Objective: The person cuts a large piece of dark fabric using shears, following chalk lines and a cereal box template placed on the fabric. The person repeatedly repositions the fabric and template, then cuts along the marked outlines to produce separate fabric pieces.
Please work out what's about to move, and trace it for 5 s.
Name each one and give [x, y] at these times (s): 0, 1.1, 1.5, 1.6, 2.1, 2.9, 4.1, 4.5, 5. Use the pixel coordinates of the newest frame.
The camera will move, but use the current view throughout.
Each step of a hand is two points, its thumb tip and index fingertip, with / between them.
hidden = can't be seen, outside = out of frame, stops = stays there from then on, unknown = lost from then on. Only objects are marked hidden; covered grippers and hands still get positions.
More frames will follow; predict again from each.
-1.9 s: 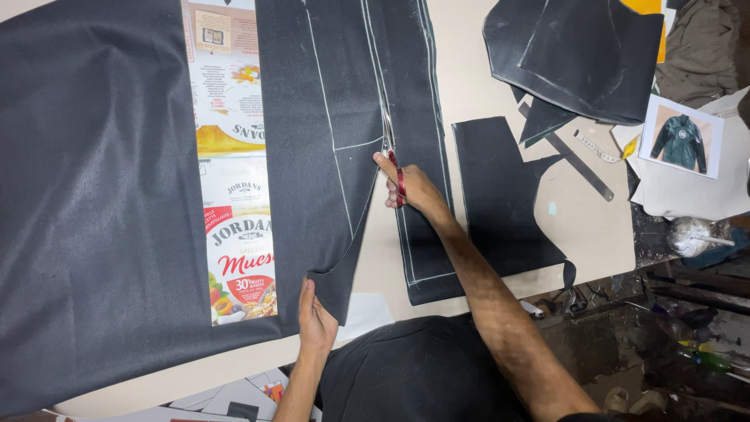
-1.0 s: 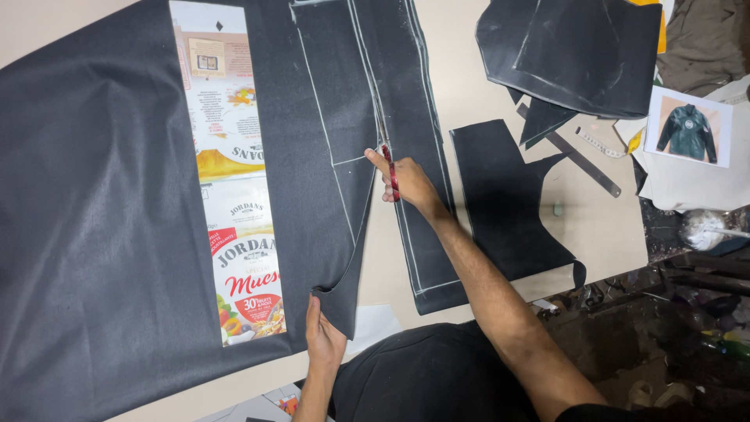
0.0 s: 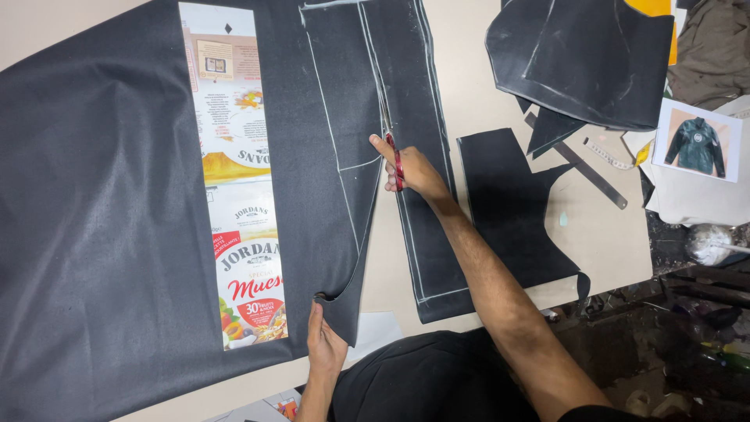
red-handled metal shears: [391, 143] [389, 121] [388, 105] [386, 103] [383, 94] [375, 72] [482, 219] [541, 338] [565, 320]
large dark fabric sheet: [178, 209] [180, 209] [183, 212] [181, 213] [185, 221] [185, 221] [189, 235] [216, 302] [241, 380]
left hand: [317, 306]/[327, 293] [318, 306]/[328, 293] [321, 308]/[329, 297] [320, 308]/[328, 296] [319, 312]/[329, 295] [319, 315]/[330, 299] [337, 309]/[340, 302] [407, 347]/[398, 343] [348, 374]/[336, 366]
right hand: [373, 140]/[395, 171] [370, 124]/[394, 151] [369, 101]/[391, 135] [367, 102]/[390, 134] [366, 89]/[386, 124] [355, 65]/[379, 98] [500, 248]/[485, 267] [543, 365]/[555, 388] [584, 346]/[615, 349]

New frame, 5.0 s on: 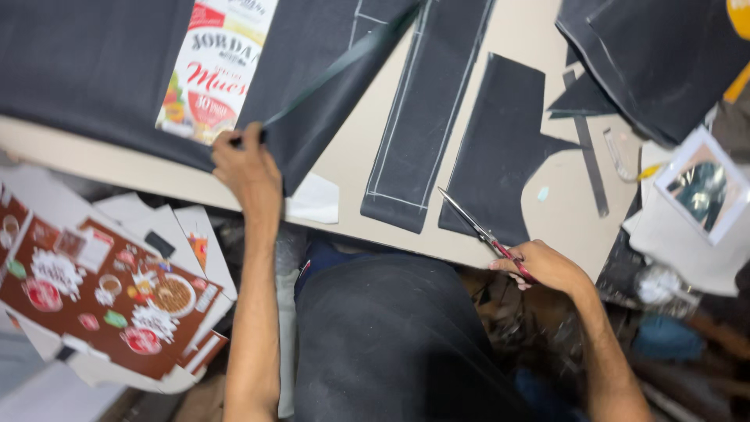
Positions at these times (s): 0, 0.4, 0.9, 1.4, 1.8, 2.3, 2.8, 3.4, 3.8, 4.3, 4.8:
red-handled metal shears: [489, 238] [521, 232] [539, 234] [544, 237] [546, 236] [548, 238] [518, 240] [506, 241] stops
large dark fabric sheet: [158, 59] [390, 171] [437, 190] stops
long chalk-marked dark fabric strip: [431, 100] [431, 100] [463, 71] [468, 70] [479, 67] [477, 68] [469, 63] [469, 63] [472, 60] [470, 48] [465, 52]
left hand: [267, 151]/[260, 128] [383, 213]/[374, 192] [448, 232]/[416, 236] [452, 237]/[424, 241] [455, 245]/[428, 248] [458, 246]/[429, 250] [450, 248]/[423, 251] [454, 244]/[424, 248] [451, 242]/[422, 245] [449, 239]/[421, 243] [449, 239]/[446, 232]
right hand: [491, 266]/[516, 282] [536, 248]/[570, 257] [557, 249]/[588, 250] [559, 250]/[590, 254] [565, 252]/[595, 255] [570, 251]/[603, 255] [536, 254]/[562, 261] [518, 253]/[544, 259] [522, 252]/[547, 259] stops

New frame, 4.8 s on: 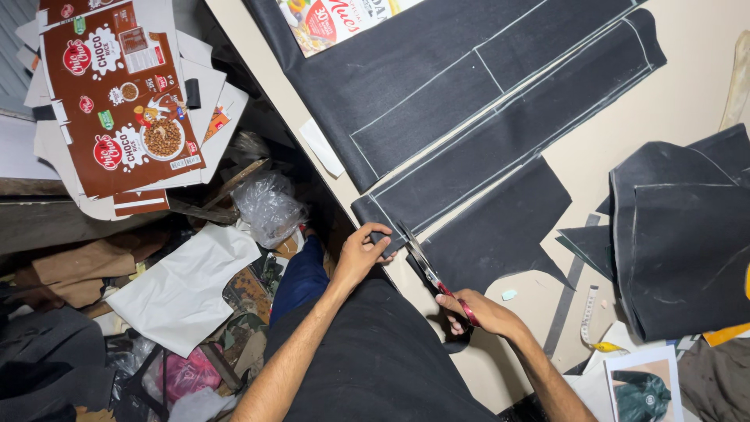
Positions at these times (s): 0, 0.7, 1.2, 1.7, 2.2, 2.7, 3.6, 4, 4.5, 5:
red-handled metal shears: [436, 279] [439, 283] [448, 281] [545, 238] [557, 224] [557, 222] [558, 220] [558, 217] [517, 244] [442, 294]
long chalk-marked dark fabric strip: [510, 136] [503, 141] [510, 140] [500, 119] [501, 109] [501, 111] [499, 112] [498, 111] [504, 127] [501, 141]
left hand: [388, 241]/[390, 234] [379, 235]/[383, 228] [385, 238]/[383, 230] [380, 230]/[377, 220] [382, 228]/[379, 217] [384, 229]/[381, 218] [383, 231]/[380, 220] [383, 231]/[379, 221] [382, 236]/[379, 225] [378, 243]/[375, 230]
right hand: [438, 296]/[458, 323] [447, 302]/[465, 332] [454, 300]/[475, 326] [530, 258]/[543, 288] [535, 246]/[551, 263] [535, 248]/[552, 257] [534, 246]/[554, 257] [534, 244]/[553, 256] [515, 271]/[512, 282] [450, 310]/[464, 329]

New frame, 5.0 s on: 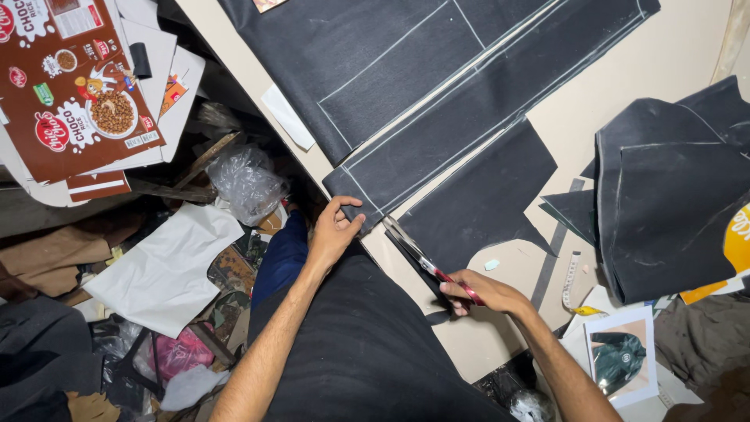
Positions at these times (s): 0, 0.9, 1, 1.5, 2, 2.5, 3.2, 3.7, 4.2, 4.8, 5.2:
red-handled metal shears: [431, 267] [408, 249] [408, 249] [409, 251] [398, 239] [394, 233] [387, 230] [383, 232] [396, 242] [377, 214] [379, 210]
long chalk-marked dark fabric strip: [492, 105] [494, 107] [495, 107] [494, 109] [496, 109] [497, 108] [492, 111] [482, 115] [485, 53] stops
small dark green fabric offcut: hidden hidden hidden hidden [354, 203] [354, 203] [353, 206] [346, 210] [282, 164] [221, 65] [202, 13]
left hand: [364, 218]/[361, 204] [364, 225]/[361, 212] [364, 225]/[361, 212] [365, 226]/[362, 213] [365, 225]/[361, 212] [364, 226]/[360, 212] [362, 227]/[359, 214] [356, 228]/[354, 215] [290, 196]/[274, 159] [174, 19]/[243, 50] [197, 12]/outside
right hand: [439, 284]/[454, 302] [407, 269]/[426, 289] [406, 270]/[427, 290] [407, 272]/[427, 291] [395, 261]/[418, 280] [390, 248]/[410, 268] [383, 251]/[409, 269] [376, 250]/[399, 267] [395, 262]/[409, 279] [367, 235]/[375, 261] [363, 220]/[359, 249]

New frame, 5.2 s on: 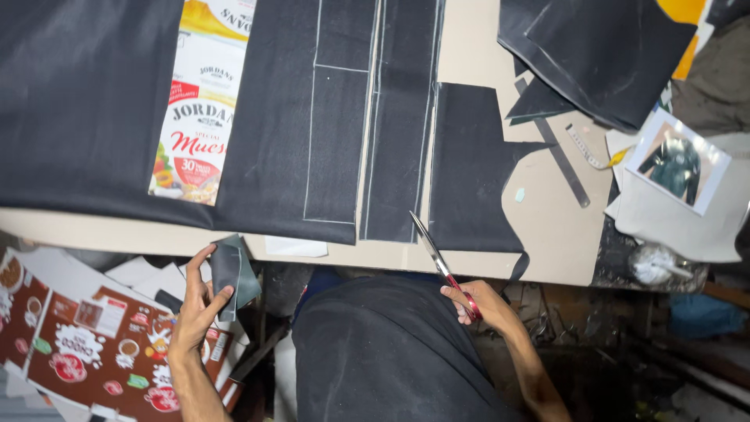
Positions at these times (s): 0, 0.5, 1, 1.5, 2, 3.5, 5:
red-handled metal shears: [445, 270] [430, 282] [443, 285] [452, 212] [479, 191] stops
long chalk-marked dark fabric strip: [404, 100] [404, 100] [404, 100] [404, 100] [404, 100] [391, 92] [410, 59]
small dark green fabric offcut: [233, 274] [527, 191] stops
left hand: [238, 285]/[220, 243] [406, 194]/[419, 150] [378, 159]/[383, 125] [388, 88]/[388, 55] outside outside [386, 77]/[403, 53]
right hand: [442, 288]/[459, 309] [425, 301]/[434, 324] [433, 306]/[439, 329] [433, 229]/[449, 250] [456, 203]/[462, 227] [451, 200]/[456, 222] [456, 198]/[463, 222]

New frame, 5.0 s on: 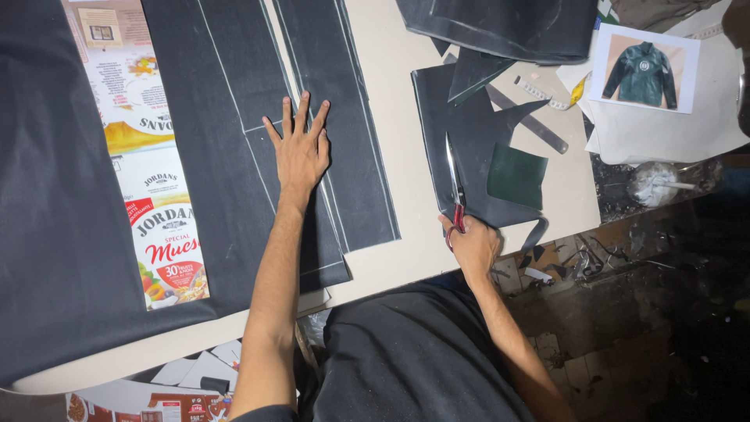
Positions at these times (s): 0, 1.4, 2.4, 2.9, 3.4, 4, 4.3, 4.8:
red-handled metal shears: [457, 197] [455, 195] [454, 195] [443, 265] [432, 298] [410, 272] stops
long chalk-marked dark fabric strip: [337, 100] [334, 104] [337, 114] [339, 124] [341, 119] [334, 115] stops
left hand: [322, 132]/[326, 102] [340, 117]/[324, 84] [355, 227]/[351, 196] [385, 254]/[383, 235] [380, 246]/[385, 234] [388, 246]/[387, 233] [381, 244]/[387, 231] [380, 243]/[388, 232]
right hand: [442, 215]/[458, 234] [440, 215]/[457, 233] [437, 217]/[458, 232] [441, 294]/[448, 303] [435, 322]/[446, 340] [407, 295]/[416, 314] [406, 293]/[416, 312] [400, 290]/[416, 309]

